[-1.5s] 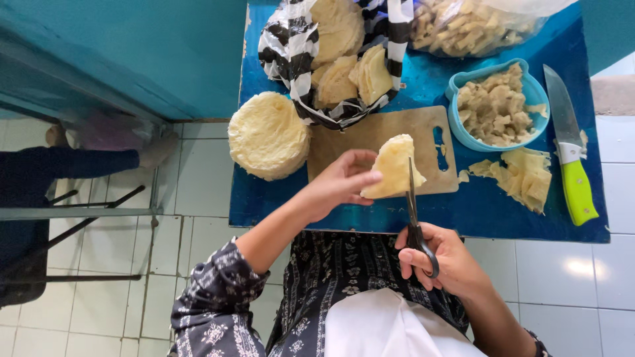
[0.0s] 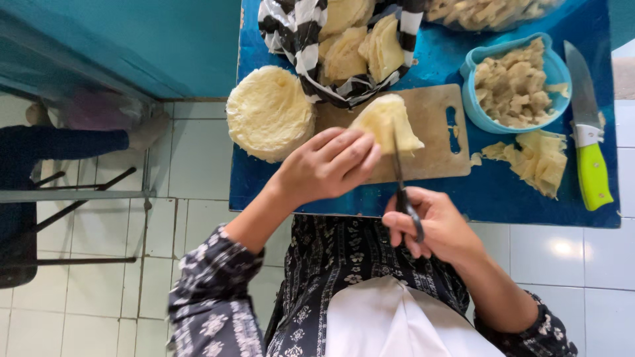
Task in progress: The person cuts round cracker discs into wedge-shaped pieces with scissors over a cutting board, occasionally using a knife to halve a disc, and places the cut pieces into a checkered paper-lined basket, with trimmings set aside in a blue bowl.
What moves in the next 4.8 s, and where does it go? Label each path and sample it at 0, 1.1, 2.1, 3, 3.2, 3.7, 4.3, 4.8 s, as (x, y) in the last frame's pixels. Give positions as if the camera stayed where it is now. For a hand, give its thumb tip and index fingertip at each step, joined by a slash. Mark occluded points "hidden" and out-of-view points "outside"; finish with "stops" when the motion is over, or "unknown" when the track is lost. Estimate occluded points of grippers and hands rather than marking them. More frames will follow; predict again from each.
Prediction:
black-handled scissors: (403, 196) (367, 227) (363, 232) (359, 230) (360, 235) (358, 237) (354, 232) (348, 228)
half-moon stack of yellow cracker sheets: (387, 127) (353, 172) (336, 187) (334, 193) (334, 197) (333, 205) stops
left hand: (361, 158)/(373, 146) (337, 180)/(314, 172) (326, 184)/(329, 194) (328, 196)/(328, 189) (325, 192)/(327, 194) (329, 203)/(329, 207) (326, 205)/(317, 210) (323, 201)/(320, 209)
right hand: (387, 217)/(389, 218) (356, 250)/(361, 249) (355, 259)/(362, 252) (350, 257)/(359, 254) (353, 263)/(360, 252) (351, 268)/(362, 256) (344, 259)/(356, 252) (336, 256)/(347, 247)

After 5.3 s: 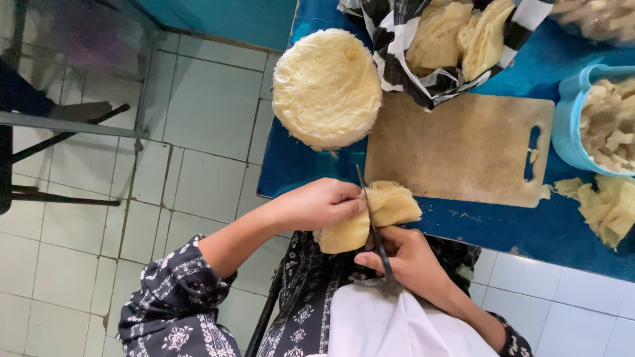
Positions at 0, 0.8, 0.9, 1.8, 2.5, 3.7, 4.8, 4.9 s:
black-handled scissors: (376, 232) (547, 287) (568, 293) (559, 249) (534, 178) (568, 198) stops
half-moon stack of yellow cracker sheets: (365, 214) (397, 206) (393, 200) (488, 51) (469, 30) (477, 22) stops
stack of yellow cracker discs: hidden hidden hidden hidden hidden (332, 82) (478, 156) (493, 153)
left hand: (364, 206)/(352, 211) (394, 208)/(425, 166) (390, 209)/(410, 160) (502, 52)/outside outside (337, 103)/(335, 94) (437, 135)/(444, 113) (459, 129)/(469, 106)
right hand: (358, 258)/(365, 251) (558, 341)/(505, 312) (572, 347)/(519, 316) (527, 275)/(503, 248) (500, 205)/(555, 186) (352, 116)/(345, 85) (503, 203)/(490, 177) (533, 210)/(541, 184)

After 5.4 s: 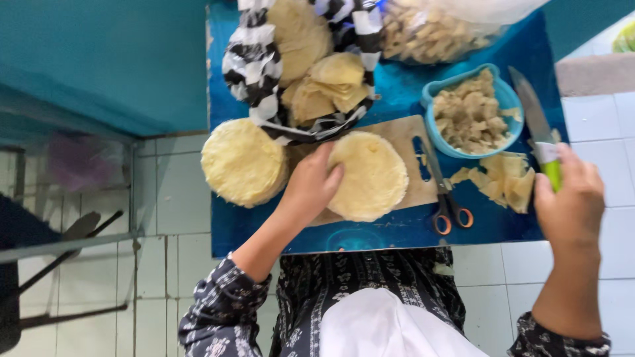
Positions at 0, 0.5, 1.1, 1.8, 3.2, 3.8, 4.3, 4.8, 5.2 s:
black-handled scissors: (443, 191) (443, 191) (443, 191) (443, 191) (443, 191) (443, 191) (443, 199) (439, 215) (458, 204)
green-handled knife: (542, 141) (375, 199) (380, 195) (377, 199) (392, 198) (561, 174) (560, 180) stops
left hand: (342, 165)/(336, 142) (331, 159)/(326, 135) (327, 156)/(326, 133) (405, 116)/(405, 78) (367, 194)/(352, 158) (355, 185)/(330, 173) (356, 189)/(334, 187) (377, 195)/(341, 179) (369, 200)/(337, 179)
right hand: (545, 174)/(563, 153) (397, 251)/(392, 201) (405, 248)/(385, 191) (392, 250)/(385, 205) (401, 245)/(408, 203) (540, 210)/(562, 192) (443, 226)/(463, 216) (470, 234)/(468, 218) (467, 239)/(475, 220)

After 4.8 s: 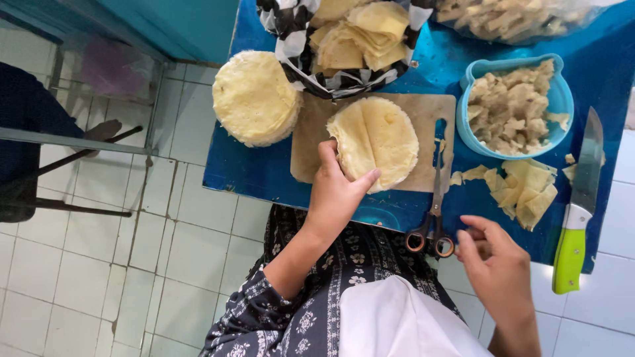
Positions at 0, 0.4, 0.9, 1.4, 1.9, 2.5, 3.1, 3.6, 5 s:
black-handled scissors: (436, 209) (459, 203) (419, 258) (390, 225) (391, 223) (392, 213) (391, 205) (391, 198) (393, 176)
stack of yellow cracker discs: (374, 144) (369, 144) (367, 145) (368, 147) (366, 148) (368, 153) (369, 154) (369, 156) (357, 150)
left hand: (377, 170)/(345, 144) (367, 172)/(343, 144) (365, 179)/(354, 155) (363, 183)/(353, 158) (367, 184)/(356, 155) (367, 189)/(359, 160) (367, 193)/(361, 163) (368, 197)/(363, 166) (351, 198)/(347, 185)
right hand: (460, 235)/(464, 220) (455, 240)/(470, 224) (433, 290)/(423, 267) (386, 255)/(380, 240) (386, 253)/(385, 241) (388, 239)/(383, 231) (388, 230)/(382, 225) (388, 222)/(387, 215) (394, 205)/(393, 191)

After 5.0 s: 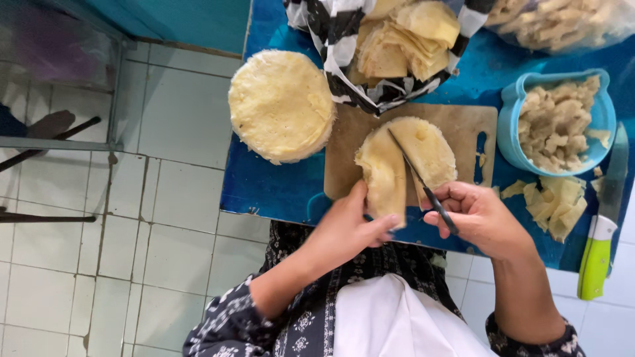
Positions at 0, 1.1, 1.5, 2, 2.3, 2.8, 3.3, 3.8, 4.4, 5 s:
black-handled scissors: (425, 186) (418, 181) (414, 181) (413, 180) (407, 174) (457, 209) (451, 216) (441, 228) (434, 216) (376, 236)
stack of yellow cracker discs: (403, 167) (393, 165) (394, 167) (394, 170) (393, 172) (384, 183) (406, 193) (395, 188) (397, 159) (364, 190)
left hand: (395, 217)/(382, 200) (390, 132)/(386, 130) (389, 134)/(381, 136) (389, 141)/(380, 142) (394, 152)/(386, 150) (393, 151)/(386, 139) (495, 164)/(501, 157) (371, 185)/(383, 166) (383, 161)/(395, 152) (353, 201)/(355, 191)
right hand: (429, 217)/(424, 201) (419, 214)/(414, 199) (417, 211)/(412, 200) (416, 210)/(414, 201) (408, 205)/(405, 194) (461, 252)/(470, 211) (459, 250)/(447, 226) (485, 264)/(432, 249) (426, 249)/(424, 222) (378, 270)/(374, 254)

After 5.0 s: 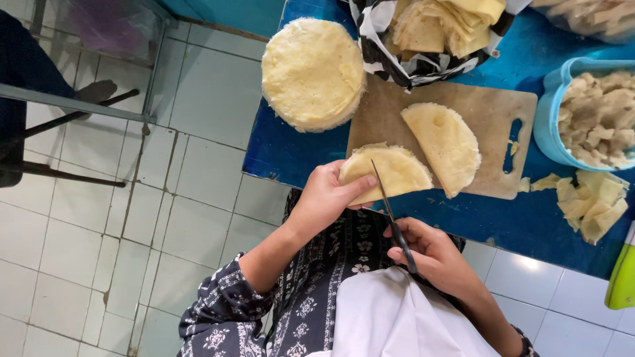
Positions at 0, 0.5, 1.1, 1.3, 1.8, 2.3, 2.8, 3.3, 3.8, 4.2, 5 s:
black-handled scissors: (392, 220) (386, 214) (385, 210) (386, 211) (381, 209) (380, 210) (544, 245) (544, 226) (545, 232) (484, 254) (400, 218)
stack of yellow cracker discs: (385, 173) (386, 176) (385, 177) (384, 177) (381, 187) (352, 195) (403, 178) (462, 68) (435, 25) stops
half-moon stack of yellow cracker sheets: (446, 146) (446, 146) (446, 146) (446, 146) (446, 146) (446, 146) (446, 146) (446, 146) (446, 146) (447, 156) (416, 175)
left hand: (372, 178)/(376, 170) (375, 184)/(376, 183) (372, 186)/(373, 187) (371, 185)/(371, 185) (363, 184)/(372, 190) (352, 186)/(360, 188) (398, 187)/(398, 158) (465, 77)/(464, 47) (415, 130)/(414, 102) (425, 135)/(425, 118) (386, 178)/(393, 138)
right hand: (390, 254)/(388, 238) (381, 245)/(379, 230) (380, 239)/(379, 228) (383, 239)/(381, 229) (376, 237)/(372, 223) (379, 240)/(377, 229) (525, 283)/(513, 251) (525, 256)/(513, 235) (522, 263)/(515, 239) (479, 282)/(465, 253) (394, 248)/(390, 233)

